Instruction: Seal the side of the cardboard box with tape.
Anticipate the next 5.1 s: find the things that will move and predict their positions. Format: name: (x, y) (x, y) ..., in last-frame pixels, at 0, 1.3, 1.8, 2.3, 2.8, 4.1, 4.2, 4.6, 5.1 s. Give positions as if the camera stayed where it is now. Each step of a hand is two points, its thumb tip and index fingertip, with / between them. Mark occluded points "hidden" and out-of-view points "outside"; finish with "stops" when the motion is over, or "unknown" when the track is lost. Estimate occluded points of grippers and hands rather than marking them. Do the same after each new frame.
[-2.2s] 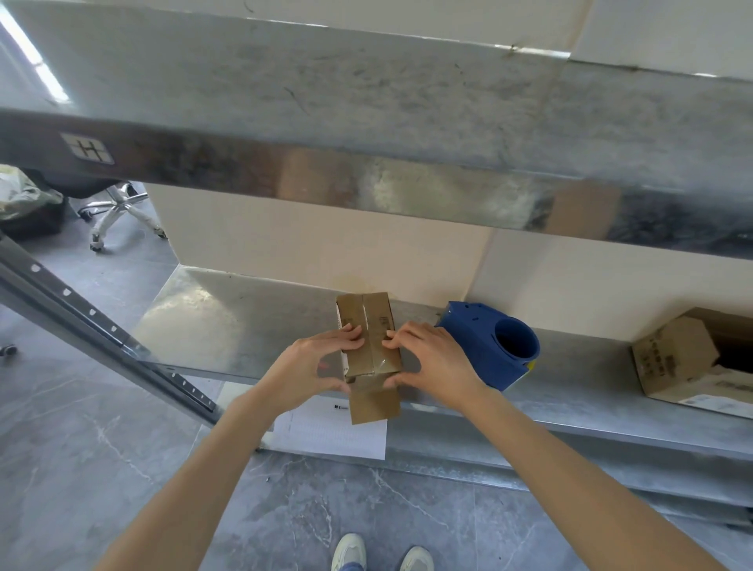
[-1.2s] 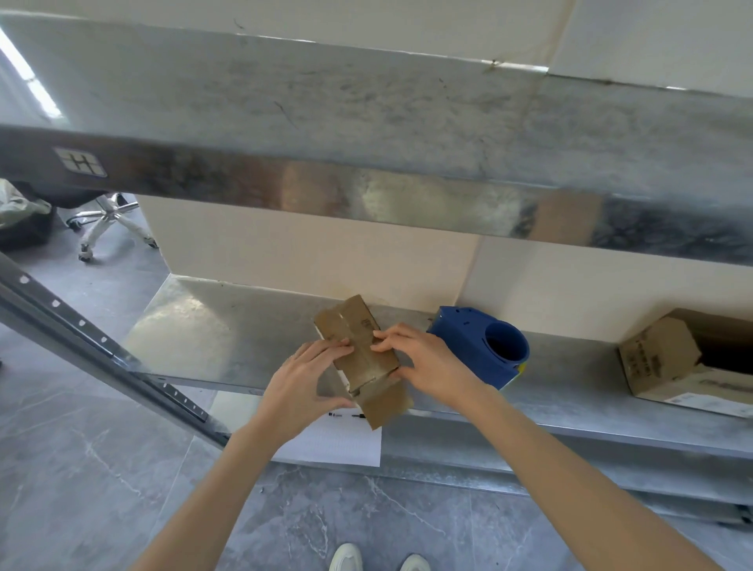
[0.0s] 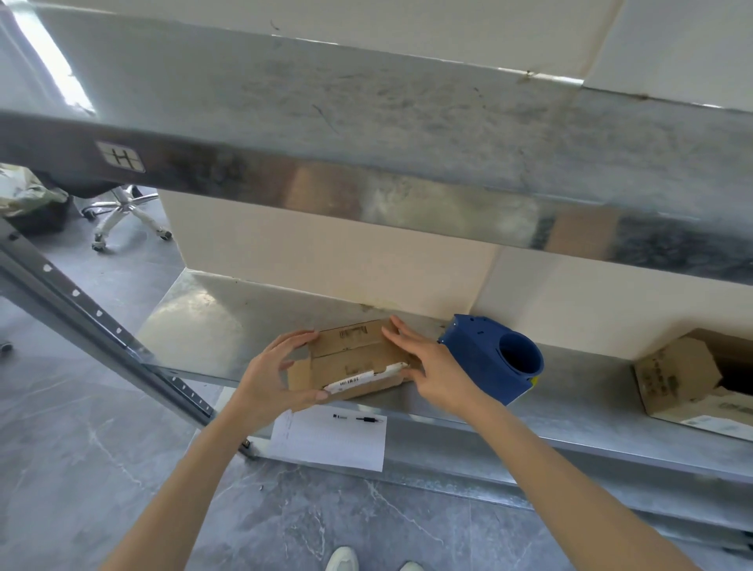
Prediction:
small brown cardboard box: (353, 359) (426, 376) (520, 395) (548, 403) stops
blue tape dispenser: (493, 357) (493, 357) (490, 360) (492, 354) (490, 354) (492, 362) (495, 364) (535, 359) (573, 390)
left hand: (332, 398)/(320, 333) (394, 390)/(373, 361) (430, 388)/(412, 357) (401, 394)/(390, 365) (388, 403)/(389, 375) (391, 425)/(406, 408) (391, 424)/(406, 407) (416, 388)/(429, 373) (459, 369)/(494, 346)
right hand: (405, 374)/(384, 329) (427, 350)/(415, 329) (485, 357)/(483, 330) (478, 354)/(477, 309) (470, 360)/(476, 308) (478, 374)/(475, 319) (480, 372)/(476, 317) (517, 359)/(513, 313) (551, 404)/(539, 352)

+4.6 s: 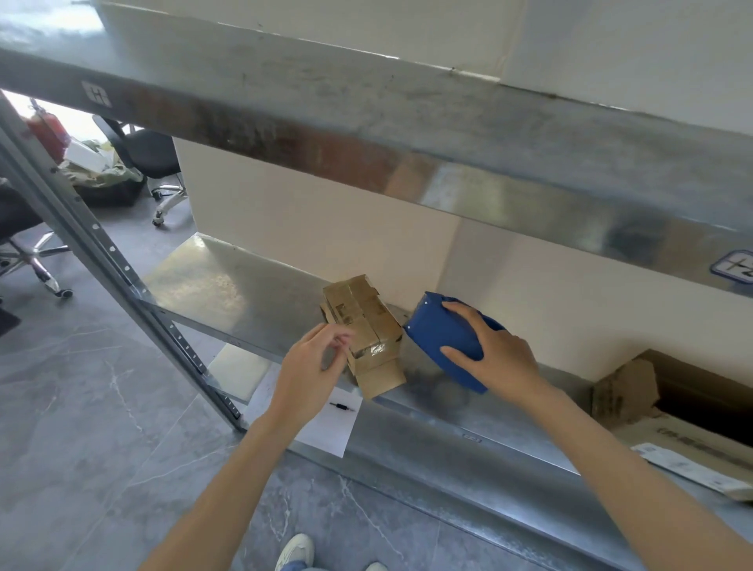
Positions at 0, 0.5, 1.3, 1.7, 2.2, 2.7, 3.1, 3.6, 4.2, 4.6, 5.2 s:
small brown cardboard box: (364, 326) (364, 326) (364, 326) (364, 326) (364, 326) (364, 326) (364, 326) (360, 323) (357, 316) (352, 308) (343, 299)
blue tape dispenser: (453, 339) (452, 352) (432, 371) (429, 374) (436, 371) (447, 367) (465, 370) (455, 381) (455, 378) (454, 373) (450, 367)
left hand: (343, 348)/(355, 336) (379, 335)/(415, 319) (375, 351)/(405, 342) (381, 352)/(403, 337) (383, 350)/(399, 330) (361, 344)/(359, 321) (342, 344)/(339, 319) (341, 356)/(349, 331) (348, 354)/(355, 341) (353, 348)/(351, 343) (360, 358)/(368, 325)
right hand: (445, 341)/(449, 298) (446, 373)/(435, 318) (431, 396)/(413, 341) (428, 403)/(408, 350) (434, 402)/(410, 352) (446, 392)/(424, 337) (465, 389)/(451, 338) (452, 392)/(438, 340) (454, 389)/(442, 337) (453, 386)/(444, 335) (448, 381)/(442, 331)

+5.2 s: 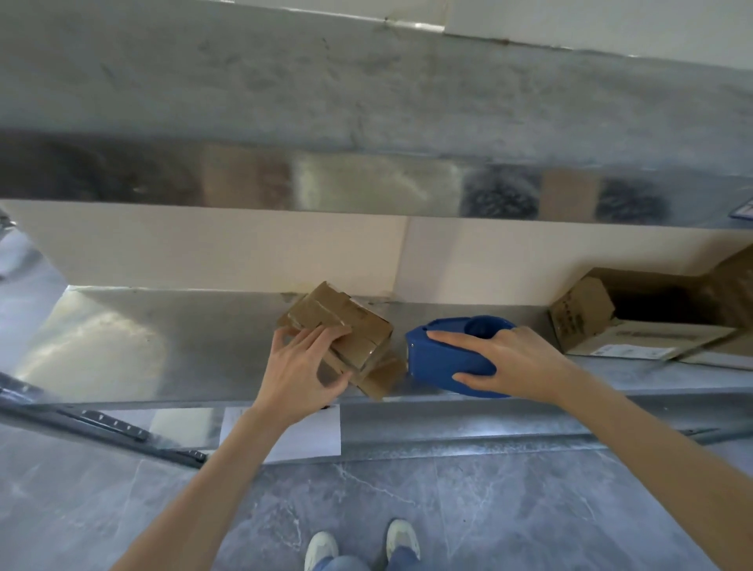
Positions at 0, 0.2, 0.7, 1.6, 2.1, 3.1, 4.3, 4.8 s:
small brown cardboard box: (341, 332) (334, 329) (324, 331) (333, 334) (332, 348) (344, 342) stops
blue tape dispenser: (460, 354) (458, 354) (460, 357) (457, 335) (426, 347) (426, 335) (411, 320) (431, 310)
left hand: (352, 371)/(347, 333) (361, 368)/(345, 333) (353, 369)/(346, 334) (366, 377)/(358, 337) (344, 383)/(336, 351) (338, 382)/(335, 348) (342, 382)/(340, 347) (354, 373)/(340, 349)
right hand: (452, 364)/(432, 317) (451, 363)/(429, 316) (459, 381)/(438, 331) (452, 348)/(424, 309) (420, 356)/(388, 322) (413, 343)/(387, 306) (410, 331)/(407, 290) (365, 372)/(350, 324)

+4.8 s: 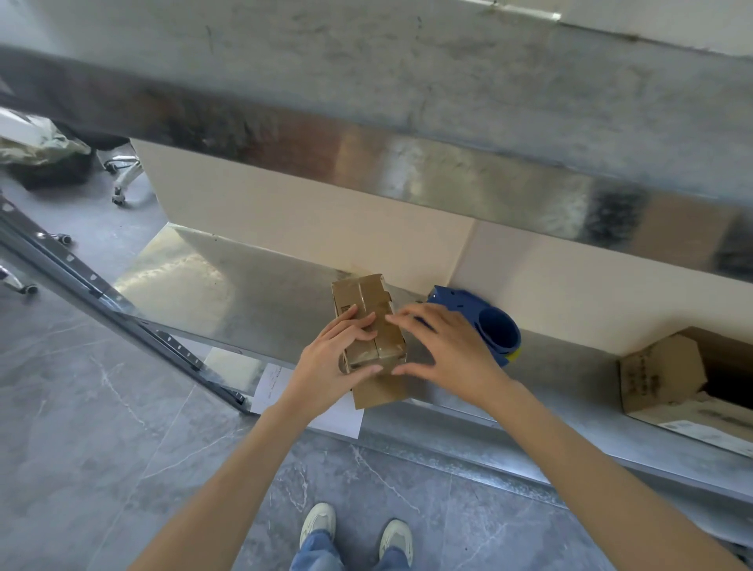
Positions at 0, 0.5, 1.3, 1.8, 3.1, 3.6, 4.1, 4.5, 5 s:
left hand: (382, 365)/(374, 338) (371, 366)/(374, 334) (354, 354)/(375, 338) (353, 361)/(380, 337) (362, 379)/(375, 330) (373, 367)/(376, 332) (379, 359)/(378, 333) (367, 350)/(376, 324) (369, 355)/(369, 321)
right hand: (392, 368)/(390, 317) (392, 363)/(385, 329) (395, 340)/(385, 330) (399, 344)/(382, 329) (401, 369)/(386, 325) (386, 365)/(388, 330) (378, 355)/(388, 333) (387, 347)/(388, 329) (384, 353)/(386, 329)

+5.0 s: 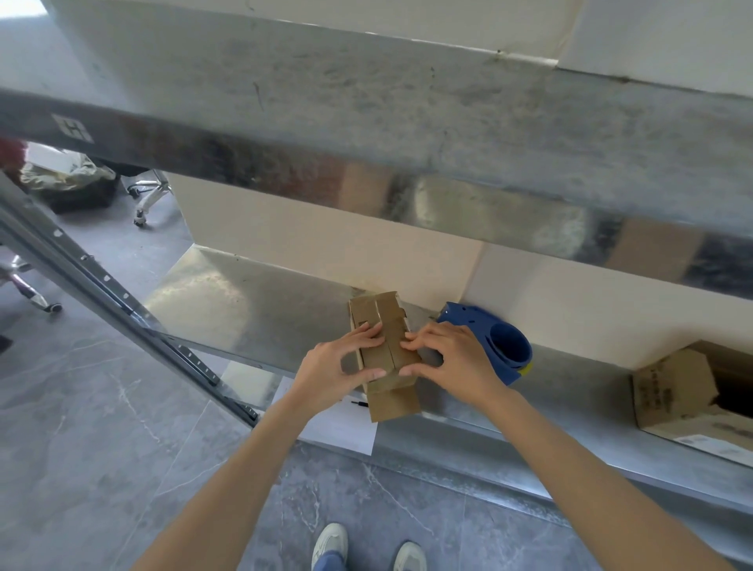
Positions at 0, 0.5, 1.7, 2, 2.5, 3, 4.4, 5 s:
small brown cardboard box: (384, 348) (383, 348) (384, 349) (384, 348) (384, 348) (384, 348) (359, 334) (354, 333)
left hand: (385, 369)/(384, 336) (388, 374)/(385, 336) (379, 386)/(386, 338) (384, 381)/(385, 336) (385, 381)/(384, 336) (366, 382)/(371, 315) (343, 356)/(330, 299) (338, 351)/(316, 293)
right hand: (400, 366)/(400, 343) (389, 372)/(399, 345) (409, 369)/(402, 341) (400, 372)/(402, 345) (396, 370)/(402, 343) (413, 369)/(402, 346) (398, 364)/(407, 308) (383, 364)/(401, 310)

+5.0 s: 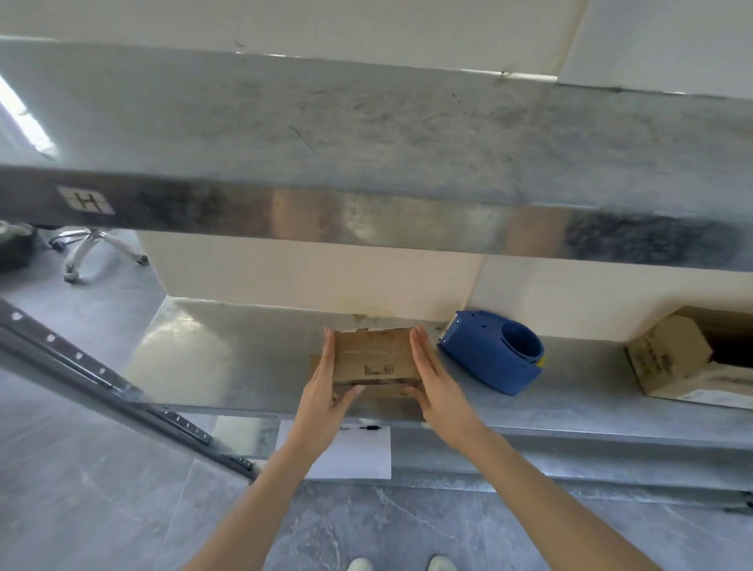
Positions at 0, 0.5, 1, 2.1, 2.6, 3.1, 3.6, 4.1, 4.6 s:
small brown cardboard box: (374, 361) (378, 358) (376, 344) (361, 350) (357, 350) (357, 339) (460, 302) (655, 340) (632, 363)
left hand: (360, 383)/(328, 327) (358, 394)/(328, 349) (345, 376)/(331, 344) (333, 377)/(320, 347) (329, 384)/(309, 339) (329, 372)/(307, 326) (429, 333)/(405, 284) (615, 368)/(605, 324) (606, 381)/(571, 336)
right hand: (407, 387)/(418, 329) (403, 388)/(430, 330) (414, 350)/(427, 349) (398, 371)/(389, 352) (386, 376)/(391, 324) (376, 360)/(388, 308) (478, 339)/(510, 287) (675, 374)/(712, 322) (656, 390)/(675, 345)

